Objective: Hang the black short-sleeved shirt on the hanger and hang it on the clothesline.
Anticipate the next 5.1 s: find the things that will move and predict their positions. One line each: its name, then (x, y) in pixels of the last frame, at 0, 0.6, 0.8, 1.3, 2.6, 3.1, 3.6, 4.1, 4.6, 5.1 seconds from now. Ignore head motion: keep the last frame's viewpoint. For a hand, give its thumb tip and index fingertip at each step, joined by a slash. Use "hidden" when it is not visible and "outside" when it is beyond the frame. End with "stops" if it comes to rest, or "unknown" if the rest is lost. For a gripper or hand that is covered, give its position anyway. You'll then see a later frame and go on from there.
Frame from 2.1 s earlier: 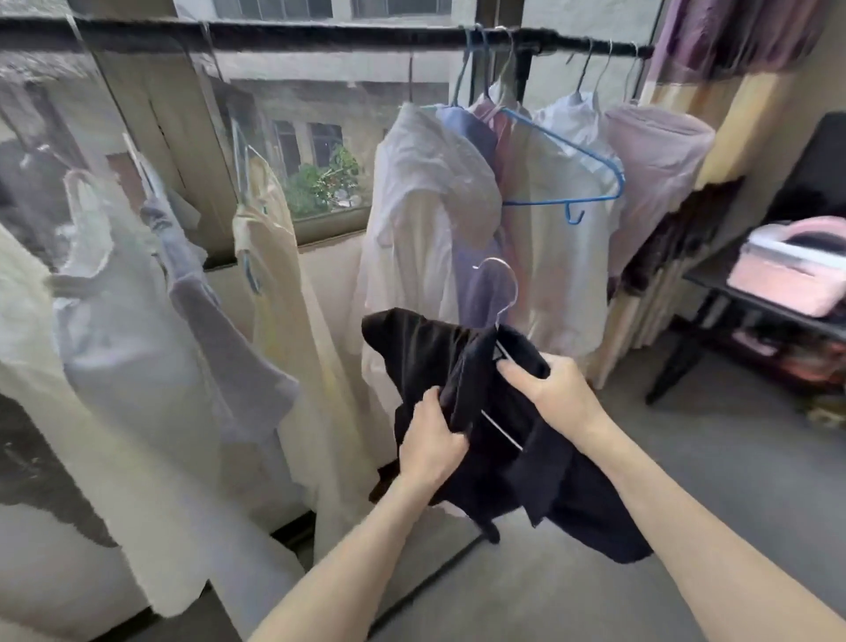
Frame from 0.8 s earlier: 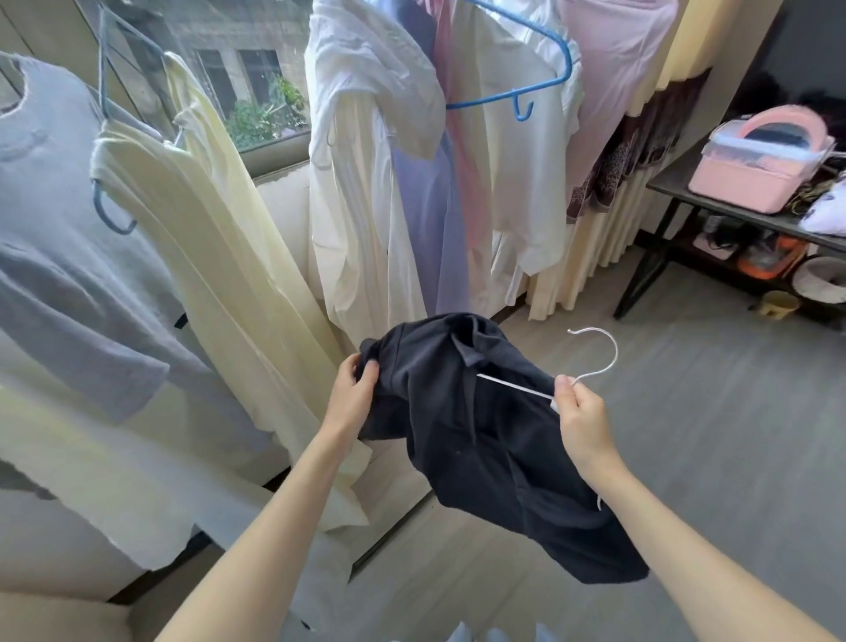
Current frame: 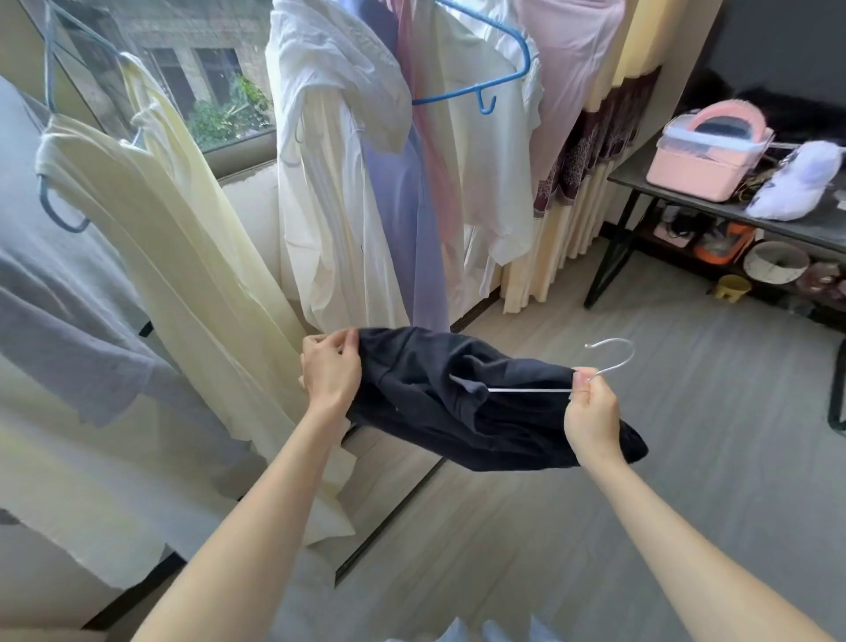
black short-sleeved shirt: (463, 404) (488, 437) (512, 467) (509, 434) (470, 403) (451, 419) (477, 427) (457, 410) (439, 402) (453, 412)
white wire hanger: (575, 389) (542, 393) (521, 408) (514, 374) (571, 372) (541, 371) (503, 359) (470, 337) (437, 319) (414, 328)
left hand: (348, 325)/(351, 326) (414, 370)/(421, 357) (400, 340)/(408, 330) (421, 314)/(422, 293) (318, 290)/(322, 301) (322, 328)/(317, 328) (461, 361)/(465, 356) (422, 346)/(431, 344) (398, 320)/(394, 340) (403, 324)/(383, 345)
right hand: (584, 370)/(565, 379) (548, 380)/(534, 379) (518, 402)/(513, 398) (521, 365)/(511, 371) (590, 360)/(571, 367) (553, 357)/(535, 363) (505, 341)/(498, 333) (581, 332)/(563, 318) (587, 362)/(583, 339) (618, 360)/(608, 342)

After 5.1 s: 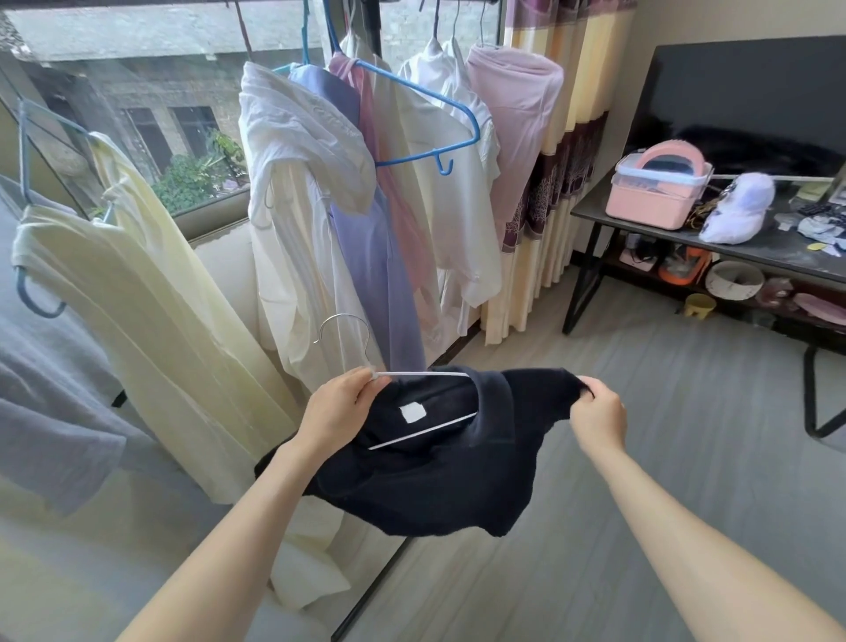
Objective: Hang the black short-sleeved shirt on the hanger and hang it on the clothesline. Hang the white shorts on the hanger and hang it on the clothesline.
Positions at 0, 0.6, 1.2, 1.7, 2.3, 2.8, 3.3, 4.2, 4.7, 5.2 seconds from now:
black short-sleeved shirt: (436, 461) (462, 457) (466, 433) (466, 445) (398, 383) (245, 269) (243, 288) (229, 273) stops
white wire hanger: (390, 381) (447, 376) (501, 342) (486, 337) (273, 235) (134, 93) (161, 122) stops
thin white garment: (304, 225) (304, 225) (304, 225) (304, 225) (304, 225) (304, 225) (269, 220) (424, 314) (564, 411) (553, 423)
pale pink hanger: (247, 45) (247, 45) (247, 45) (247, 45) (247, 45) (247, 45) (247, 45) (413, 173) (526, 292) (521, 292)
left hand: (381, 375)/(361, 398) (357, 358)/(356, 352) (303, 379)/(304, 398) (395, 373)/(384, 341) (235, 241)/(222, 230) (98, 206)/(30, 137) (200, 138)/(185, 100) (407, 199)/(395, 168) (537, 311)/(524, 330) (532, 292)/(546, 321)
right hand: (592, 394)/(582, 376) (476, 369)/(471, 387) (502, 327)/(527, 365) (486, 321)/(496, 351) (286, 217)/(275, 236) (140, 71)/(142, 90) (249, 100)/(268, 71) (449, 235)/(455, 225) (628, 298)/(606, 297) (580, 392)/(578, 407)

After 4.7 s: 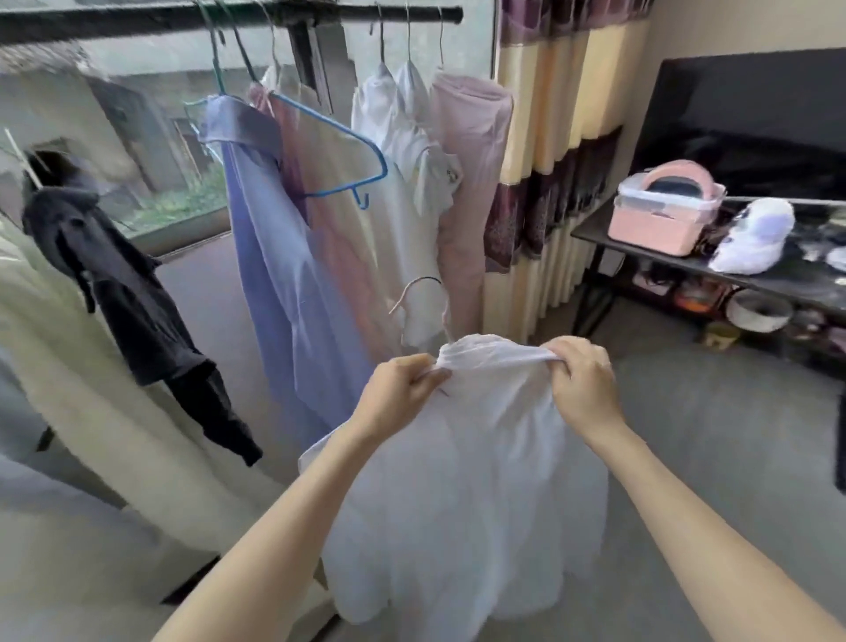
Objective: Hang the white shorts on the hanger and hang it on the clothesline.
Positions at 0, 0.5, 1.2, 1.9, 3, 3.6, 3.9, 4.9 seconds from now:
thin white garment: (469, 483) (456, 498) (410, 457) (476, 497) (463, 479) (476, 474) (480, 472) (460, 488)
pale pink hanger: (446, 342) (447, 339) (439, 342) (481, 361) (575, 365) (570, 355) (576, 358) (546, 370)
left hand: (445, 368)/(421, 391) (448, 344)/(468, 374) (424, 374)/(431, 384) (428, 373)/(407, 382) (415, 378)/(372, 356) (342, 346)/(351, 349) (414, 367)/(403, 365) (366, 355)/(367, 360)
right hand: (557, 356)/(536, 351) (483, 466)/(483, 481) (465, 352)/(455, 349) (470, 361)/(472, 360) (566, 366)/(553, 353) (559, 355)/(544, 358) (568, 361)/(552, 350) (547, 345)/(535, 360)

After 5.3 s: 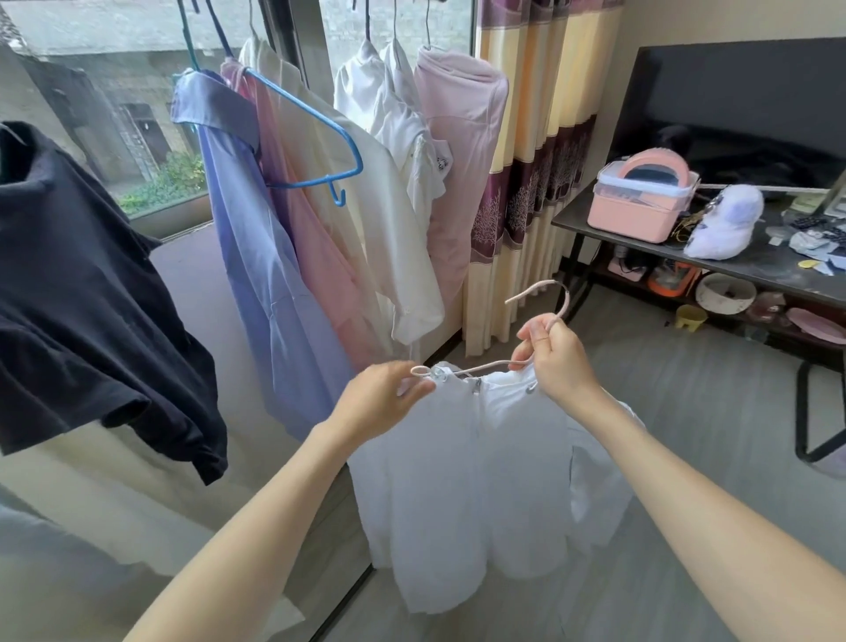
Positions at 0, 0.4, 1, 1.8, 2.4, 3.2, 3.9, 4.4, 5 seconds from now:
thin white garment: (476, 477) (500, 468) (474, 452) (453, 449) (439, 449) (464, 470) (463, 469) (440, 458) (445, 454)
pale pink hanger: (531, 347) (544, 345) (471, 320) (434, 315) (452, 321) (522, 325) (502, 332) (466, 318) (426, 303)
left hand: (432, 379)/(424, 378) (454, 404)/(443, 413) (429, 337)/(430, 352) (395, 333)/(400, 352) (409, 337)/(419, 358) (361, 348)/(346, 369) (398, 301)/(394, 329) (395, 303)/(383, 335) (366, 302)/(360, 332)
right hand: (534, 319)/(520, 338) (540, 320)/(535, 346) (572, 378)/(564, 365) (603, 392)/(586, 391) (570, 377)/(563, 340) (513, 320)/(511, 338) (491, 329)/(494, 350) (516, 323)/(512, 348) (554, 337)/(540, 342)

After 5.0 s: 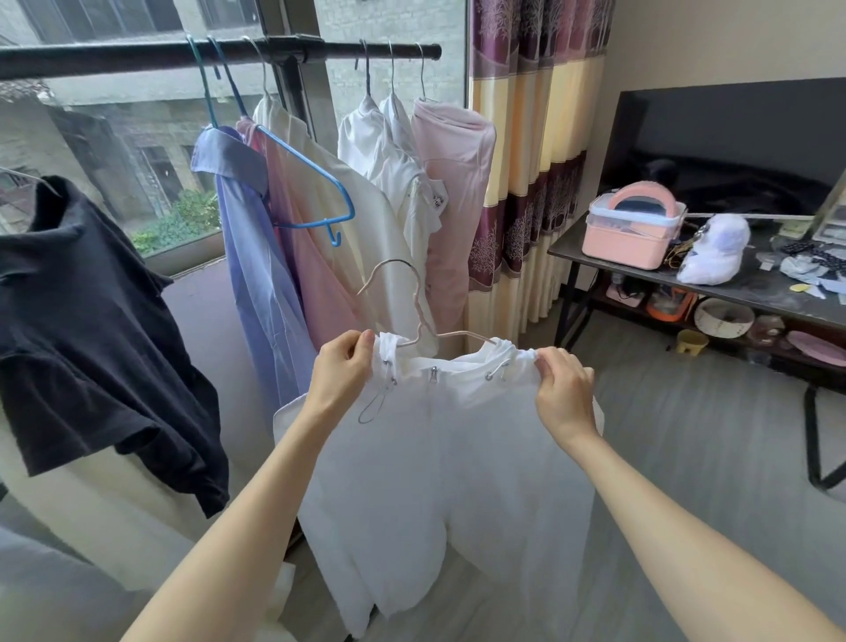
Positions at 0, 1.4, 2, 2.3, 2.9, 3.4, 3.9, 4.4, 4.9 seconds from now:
black short-sleeved shirt: (99, 351) (99, 351) (99, 351) (99, 351) (99, 351) (99, 351) (99, 351) outside (47, 355)
white wire hanger: (29, 179) (29, 179) (29, 179) (29, 179) (29, 179) (29, 179) (29, 179) (29, 179) (24, 199)
thin white garment: (443, 477) (485, 477) (484, 474) (492, 480) (483, 438) (466, 449) (383, 470) (149, 303) (118, 325)
pale pink hanger: (423, 331) (499, 336) (555, 312) (521, 318) (453, 273) (444, 306) (333, 338) (54, 68) (84, 139)
left hand: (367, 331)/(361, 359) (418, 353)/(415, 336) (381, 383)/(381, 388) (398, 356)/(388, 331) (374, 312)/(374, 333) (365, 333)/(373, 342) (267, 322)/(253, 295) (55, 245)/(22, 209) (51, 246)/(50, 222)
right hand: (546, 361)/(533, 367) (488, 327)/(487, 343) (548, 294)/(542, 315) (511, 304)/(510, 328) (598, 339)/(604, 322) (593, 326)/(579, 310) (343, 340)/(344, 358) (110, 105)/(103, 108) (104, 157)/(109, 175)

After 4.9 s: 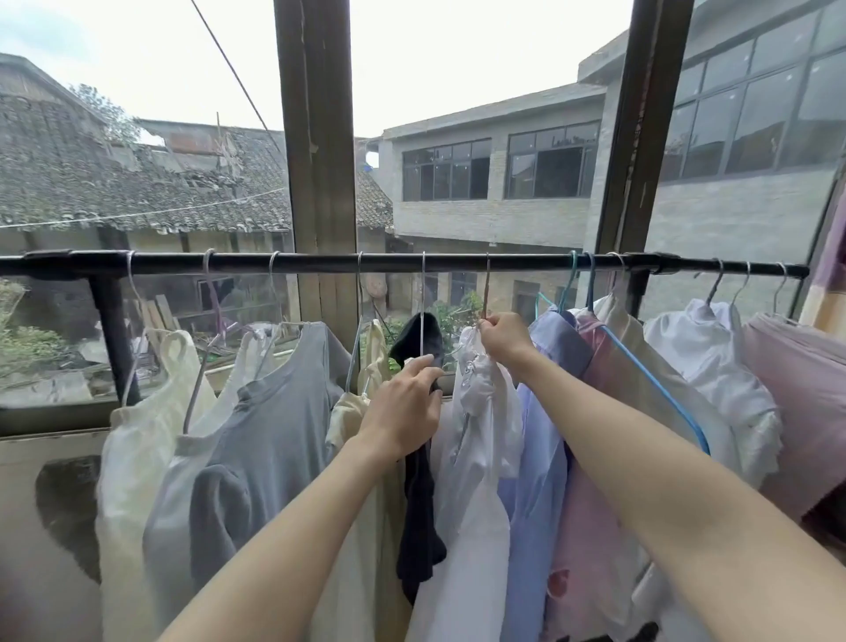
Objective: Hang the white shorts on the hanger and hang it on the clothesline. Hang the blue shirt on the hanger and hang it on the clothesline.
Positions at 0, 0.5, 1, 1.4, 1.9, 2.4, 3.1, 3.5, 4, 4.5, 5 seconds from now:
black short-sleeved shirt: (418, 483) (422, 454) (387, 443) outside stops
thin white garment: (473, 483) (495, 508) (456, 512) (447, 529) (517, 577) stops
pale pink hanger: (485, 315) (485, 317) (438, 317) (429, 324) (429, 324) (429, 324) (429, 324) (429, 324) hidden hidden hidden
blue button-up shirt: (539, 470) (547, 467) (580, 507) outside outside outside outside outside outside outside outside
teal hanger: (560, 304) (560, 304) (557, 302) (600, 412) outside outside outside outside outside outside outside
left hand: (438, 386)/(440, 365) (520, 406)/(511, 387) (434, 386)/(435, 369) (530, 468)/(528, 424) outside outside outside outside outside outside outside
right hand: (482, 323)/(484, 340) (558, 391)/(570, 379) (576, 364)/(589, 388) (650, 498)/(704, 546) outside outside outside outside outside outside outside

